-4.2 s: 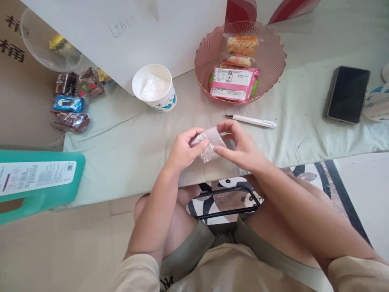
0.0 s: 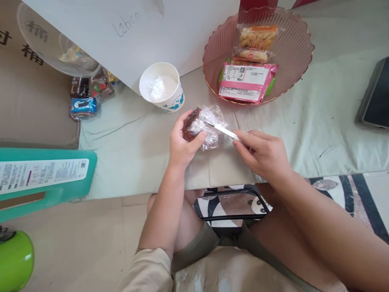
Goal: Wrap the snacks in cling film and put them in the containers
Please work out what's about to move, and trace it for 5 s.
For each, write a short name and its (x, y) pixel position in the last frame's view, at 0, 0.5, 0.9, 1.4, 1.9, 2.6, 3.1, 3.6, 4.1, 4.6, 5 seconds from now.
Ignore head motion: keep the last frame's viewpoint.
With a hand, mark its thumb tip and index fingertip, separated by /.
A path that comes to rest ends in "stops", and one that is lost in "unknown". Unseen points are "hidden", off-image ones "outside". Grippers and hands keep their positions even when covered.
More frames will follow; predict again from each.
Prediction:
brown and orange snack bars: (204, 127) (200, 129) (213, 136) (220, 147) (223, 146) (222, 155) stops
clear cling film sheet: (207, 126) (201, 125) (213, 131) (201, 140) (210, 141) (226, 142) (217, 164) (216, 167) (215, 166) (210, 163) (222, 165)
white utility knife: (230, 134) (251, 128) (267, 126) (276, 132) stops
left hand: (209, 131)/(195, 111) (197, 130)/(184, 118) (210, 140)/(204, 128) (189, 138)/(182, 131) (194, 127)/(193, 130) (168, 138)/(169, 149) (187, 207)/(185, 204) (195, 175)/(190, 181) (187, 147)/(198, 140) (156, 120)/(157, 118) (205, 151)/(211, 143)
right hand: (236, 141)/(227, 138) (257, 135)/(249, 130) (270, 131)/(266, 118) (225, 160)/(214, 139) (238, 148)/(229, 143) (295, 128)/(281, 122) (250, 176)/(242, 177) (244, 187)/(259, 199) (240, 169)/(237, 173) (243, 164)/(236, 160) (245, 142)/(240, 133)

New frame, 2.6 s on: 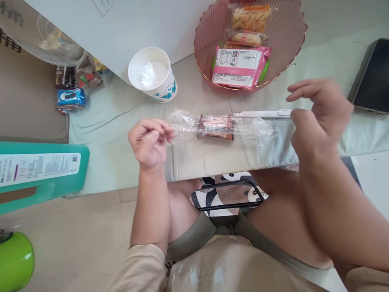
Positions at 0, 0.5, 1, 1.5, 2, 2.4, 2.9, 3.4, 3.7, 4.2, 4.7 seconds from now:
brown and orange snack bars: (216, 127) (216, 127) (216, 127) (216, 127) (216, 127) (216, 127) (204, 142) (211, 143) (224, 128) outside (288, 17)
clear cling film sheet: (219, 128) (212, 156) (212, 159) (211, 159) (205, 154) (215, 158) (207, 153) (212, 146) (212, 150) (215, 143) (215, 143)
left hand: (158, 124)/(161, 137) (181, 193)/(179, 191) (189, 163)/(184, 169) (181, 137)/(191, 130) (147, 109)/(147, 106) (198, 139)/(205, 132) (183, 133)/(196, 126) (176, 140)/(194, 120) (177, 140)/(194, 120) (176, 138)/(193, 121) (177, 137)/(194, 120)
right hand: (286, 112)/(272, 106) (243, 163)/(235, 164) (237, 174)/(252, 185) (233, 157)/(231, 161) (236, 152)/(230, 148) (238, 129)/(233, 121) (215, 146)/(203, 130) (218, 146)/(204, 132) (229, 135)/(220, 118) (286, 15)/outside (280, 43)/(284, 7)

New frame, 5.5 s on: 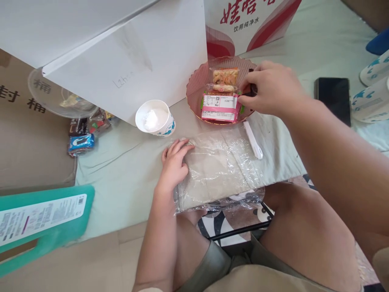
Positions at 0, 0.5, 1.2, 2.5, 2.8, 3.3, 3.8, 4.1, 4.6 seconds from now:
brown and orange snack bars: (249, 88) (249, 94) (251, 97) stops
clear cling film sheet: (219, 170) (219, 170) (219, 170) (210, 171) (206, 172) (205, 176) (203, 188) (204, 183) (211, 182)
left hand: (181, 166)/(195, 148) (181, 166)/(194, 148) (171, 166)/(186, 150) (172, 191)/(176, 194) (161, 174)/(165, 173) (163, 169)/(164, 175) (171, 182)/(170, 186) (168, 177)/(168, 182) (171, 172)/(171, 176)
right hand: (237, 97)/(241, 92) (246, 96)/(249, 97) (272, 180)/(255, 171) (258, 165)/(260, 168) (260, 159)/(255, 167) (242, 160)/(242, 166) (234, 180)/(246, 192) (245, 175)/(238, 168) (247, 166)/(252, 170)

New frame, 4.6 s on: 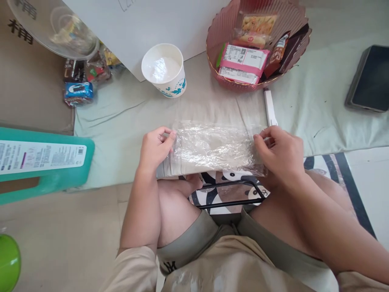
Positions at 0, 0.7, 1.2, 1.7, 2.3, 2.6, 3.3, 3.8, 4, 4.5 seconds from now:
clear cling film sheet: (215, 149) (219, 144) (230, 155) (205, 147) (225, 142) (226, 143) (222, 138) (221, 117) (223, 119) (220, 121)
left hand: (174, 134)/(174, 139) (223, 165)/(227, 150) (226, 168)/(235, 166) (194, 109)/(210, 108) (215, 124)/(213, 113) (210, 122)/(211, 123) (202, 116)/(205, 114) (213, 119)/(205, 111) (213, 124)/(207, 113) (205, 114)/(200, 115)
right hand: (257, 137)/(261, 142) (246, 142)/(231, 138) (282, 135)/(272, 123) (234, 140)/(229, 123) (230, 122)/(230, 122) (231, 122)/(234, 113) (233, 122)/(239, 95) (240, 111)/(242, 92) (227, 122)/(233, 113) (235, 114)/(237, 114)

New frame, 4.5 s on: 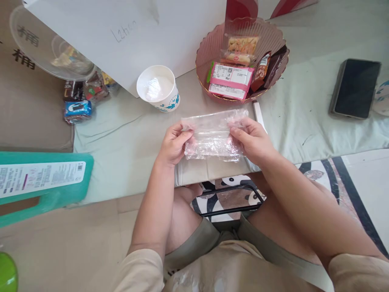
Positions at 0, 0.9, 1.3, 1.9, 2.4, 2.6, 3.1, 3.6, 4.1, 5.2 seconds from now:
clear cling film sheet: (213, 135) (208, 144) (210, 130) (214, 135) (220, 146) (217, 140) (212, 137) (190, 132) (147, 75) (153, 84)
left hand: (198, 131)/(194, 131) (194, 150)/(193, 146) (202, 130)/(204, 121) (214, 139)/(212, 131) (211, 139)/(212, 140) (205, 130)/(210, 130) (211, 139)/(207, 131) (188, 136)/(188, 132) (142, 84)/(141, 66) (171, 86)/(163, 80)
right hand: (225, 130)/(228, 128) (216, 146)/(215, 129) (213, 147)/(216, 144) (215, 140)/(215, 133) (225, 134)/(220, 137) (215, 145)/(220, 122) (212, 136)/(218, 135) (192, 130)/(198, 128) (198, 128)/(202, 128) (195, 129)/(198, 130)

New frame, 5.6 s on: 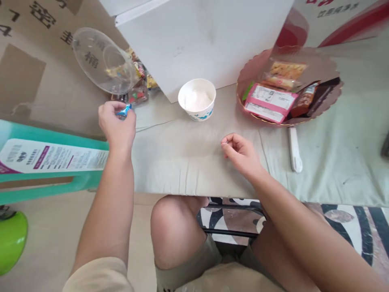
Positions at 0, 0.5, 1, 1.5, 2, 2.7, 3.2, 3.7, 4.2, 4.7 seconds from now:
white utility knife: (295, 148) (295, 148) (295, 148) (296, 139) (275, 156) (253, 157) (252, 161) (282, 146) (288, 144) (297, 149)
blue snack pack in cling film: (125, 111) (121, 112) (202, 141) (254, 139) (238, 142) (240, 143) (219, 133) (224, 144) (224, 146) (233, 154)
left hand: (136, 113)/(128, 106) (137, 119)/(121, 106) (187, 134)/(201, 133) (249, 151)/(237, 132) (233, 139)/(222, 128) (240, 141)/(229, 134) (207, 126)/(205, 128) (215, 140)/(209, 129) (219, 150)/(221, 139) (224, 143)/(223, 143)
right hand: (220, 146)/(222, 147) (213, 148)/(216, 149) (240, 151)/(241, 153) (289, 147)/(293, 136) (277, 165)/(271, 158) (249, 165)/(250, 159) (251, 168)/(248, 160) (281, 151)/(277, 143) (288, 148)/(282, 140) (262, 154)/(256, 148)

